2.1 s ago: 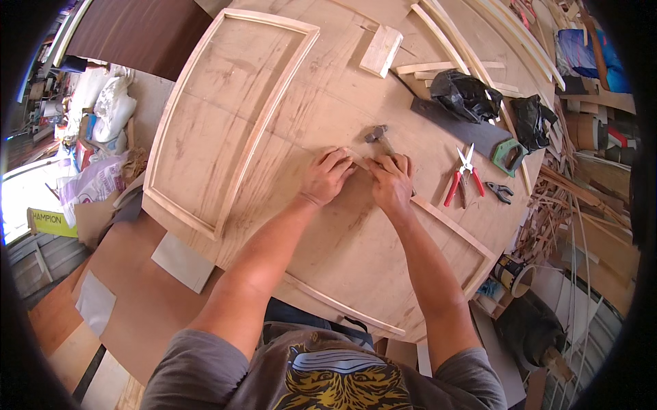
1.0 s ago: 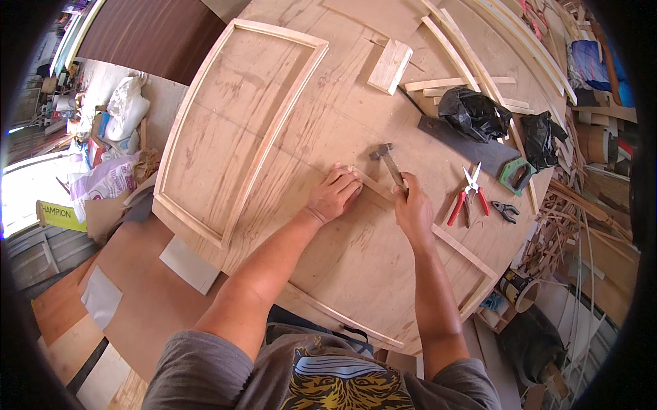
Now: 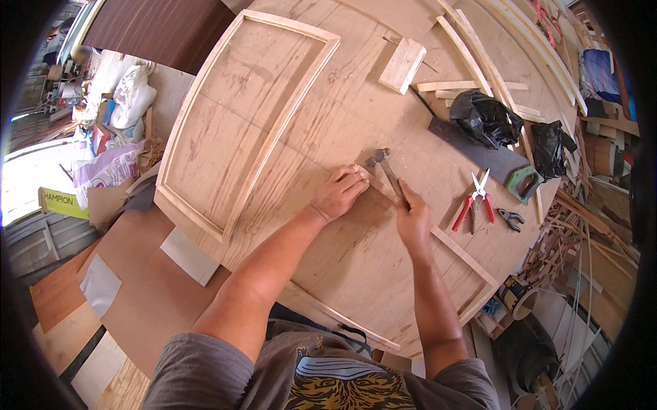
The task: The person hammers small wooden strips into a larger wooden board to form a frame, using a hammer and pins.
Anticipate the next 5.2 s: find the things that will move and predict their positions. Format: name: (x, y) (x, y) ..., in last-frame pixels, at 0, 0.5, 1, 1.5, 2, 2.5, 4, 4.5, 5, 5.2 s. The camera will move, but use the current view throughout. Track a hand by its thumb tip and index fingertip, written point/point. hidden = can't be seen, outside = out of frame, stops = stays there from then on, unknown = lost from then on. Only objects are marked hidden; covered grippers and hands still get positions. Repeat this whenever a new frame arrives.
left hand: (361, 190)/(366, 183) (357, 189)/(365, 182) (356, 182)/(354, 163) (349, 180)/(351, 170) (348, 181)/(351, 172) (350, 171)/(348, 161) (332, 152)/(310, 136) (355, 171)/(326, 139) (349, 167)/(336, 140) unknown

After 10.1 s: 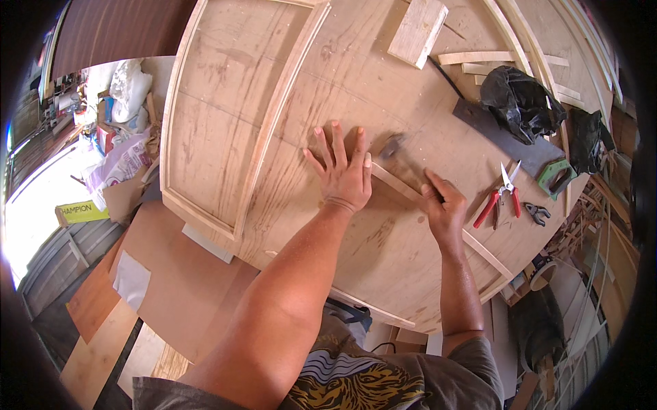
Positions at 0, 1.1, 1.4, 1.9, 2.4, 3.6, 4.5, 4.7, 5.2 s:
hammer with wooden handle: (410, 164) (406, 166) (409, 161) (457, 140) (457, 153) stops
right hand: (424, 188)/(429, 169) (430, 179)/(431, 163) (425, 179)/(426, 162) (464, 162)/(472, 150) (427, 211)/(439, 197) (428, 239)/(441, 227) (516, 249)/(517, 241) (502, 252)/(506, 242) (479, 254)/(485, 245)

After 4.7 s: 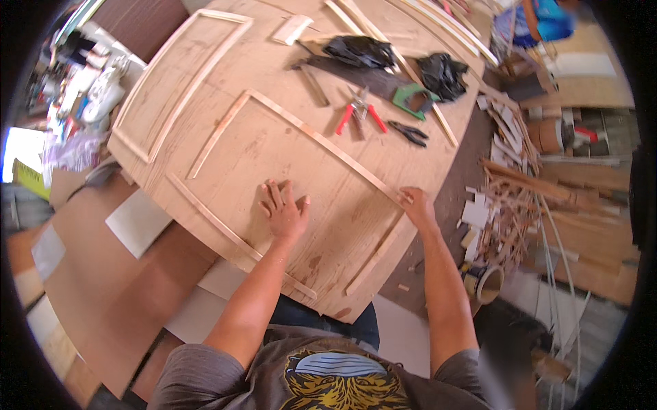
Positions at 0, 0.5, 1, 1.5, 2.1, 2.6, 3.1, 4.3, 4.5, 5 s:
unfinished three-sided wooden frame: (328, 146) (328, 146) (328, 146) (328, 146) (328, 146) (316, 146) (324, 149) (240, 129) (239, 131) (237, 133)
left hand: (306, 201)/(286, 183) (305, 192)/(283, 183) (305, 191)/(282, 183) (306, 195)/(285, 184) (303, 199)/(284, 188) (272, 93)/(252, 89) (272, 105)/(254, 101) (254, 117)/(237, 128) (257, 118)/(239, 128) (261, 115)/(242, 125)
right hand: (399, 199)/(401, 191) (371, 198)/(374, 188) (360, 198)/(355, 176) (374, 131)/(374, 128) (377, 143)/(377, 140) (363, 107)/(359, 105) (322, 79)/(320, 80) (263, 97)/(263, 98) stops

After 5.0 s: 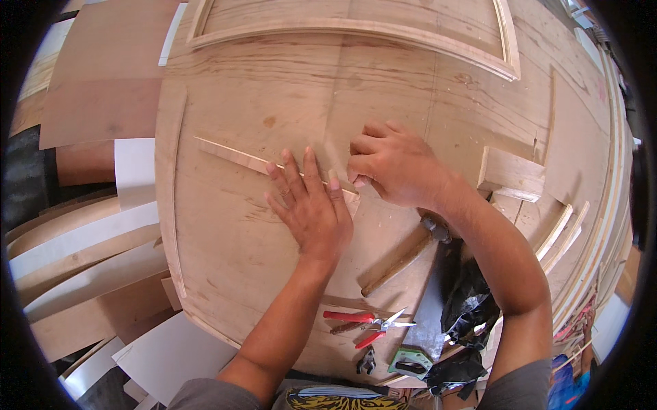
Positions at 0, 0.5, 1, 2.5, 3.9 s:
hammer with wooden handle: (401, 260) (401, 260) (401, 260) (401, 260) (433, 198)
left hand: (331, 180)/(305, 152) (334, 179)/(307, 149) (333, 179)/(307, 149) (334, 178)/(308, 148) (330, 154)/(297, 134)
right hand: (364, 178)/(364, 177) (363, 182)/(365, 180) (362, 184)/(363, 178) (362, 181)/(358, 177) (429, 203)/(446, 198)

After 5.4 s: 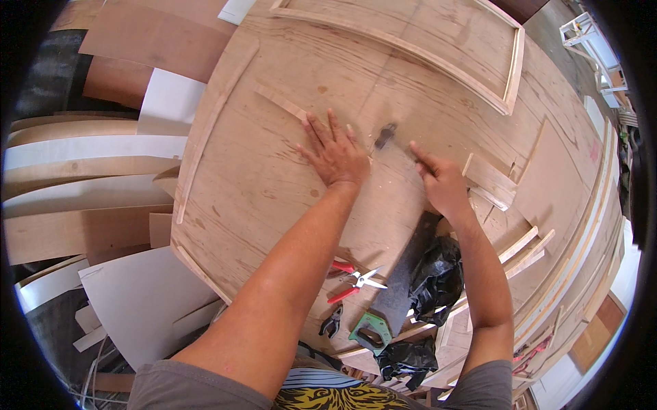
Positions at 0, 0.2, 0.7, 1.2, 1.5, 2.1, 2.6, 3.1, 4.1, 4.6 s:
hammer with wooden handle: (406, 151) (401, 150) (403, 155) (405, 159) (405, 150) (409, 143) (400, 150) (403, 152) (394, 174) (394, 172)
right hand: (421, 163)/(416, 141) (415, 164)/(409, 142) (417, 172)/(413, 149) (411, 177)/(412, 154) (420, 168)/(416, 144) (422, 162)/(419, 141) (418, 168)/(413, 146) (417, 171)/(415, 149) (396, 201)/(408, 171) (401, 195)/(410, 167)

